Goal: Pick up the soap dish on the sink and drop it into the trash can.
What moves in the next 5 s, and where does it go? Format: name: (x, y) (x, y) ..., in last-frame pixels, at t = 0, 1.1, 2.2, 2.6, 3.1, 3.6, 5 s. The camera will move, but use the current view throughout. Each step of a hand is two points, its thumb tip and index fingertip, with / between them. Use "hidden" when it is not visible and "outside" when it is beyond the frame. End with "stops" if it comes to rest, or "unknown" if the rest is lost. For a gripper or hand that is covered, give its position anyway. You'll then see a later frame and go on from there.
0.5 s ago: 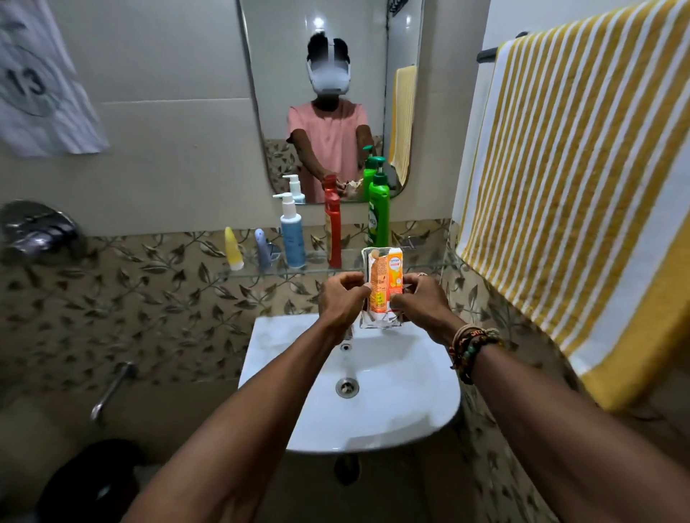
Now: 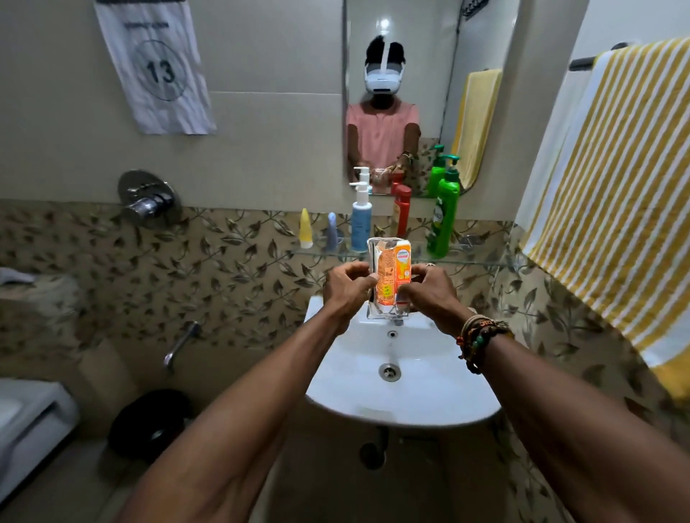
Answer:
clear soap dish with orange soap pack: (389, 276) (118, 332) (3, 364) outside (5, 322) (23, 324) (43, 305)
left hand: (377, 279)/(374, 267) (104, 342)/(95, 327) outside outside outside (9, 330)/(0, 326) (33, 304)/(33, 304)
right hand: (396, 290)/(394, 277) (130, 341)/(117, 333) (15, 368)/(7, 361) outside (14, 322)/(17, 320) (36, 324)/(29, 320) (49, 309)/(45, 306)

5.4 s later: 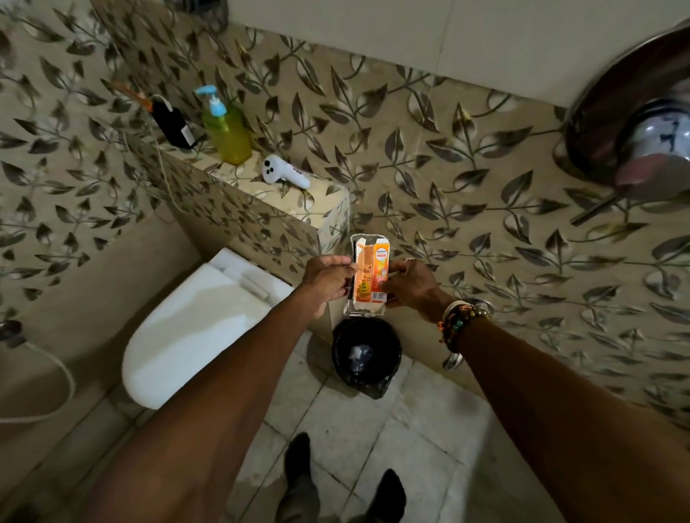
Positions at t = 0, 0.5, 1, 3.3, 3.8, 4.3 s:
clear soap dish with orange soap pack: (369, 274) (366, 251) (363, 291) (364, 352) stops
left hand: (358, 266)/(353, 261) (357, 245)/(355, 239) (353, 287)/(354, 282) unknown
right hand: (380, 289)/(374, 281) (372, 263)/(371, 258) (369, 302)/(364, 298) (365, 355)/(365, 357) unknown

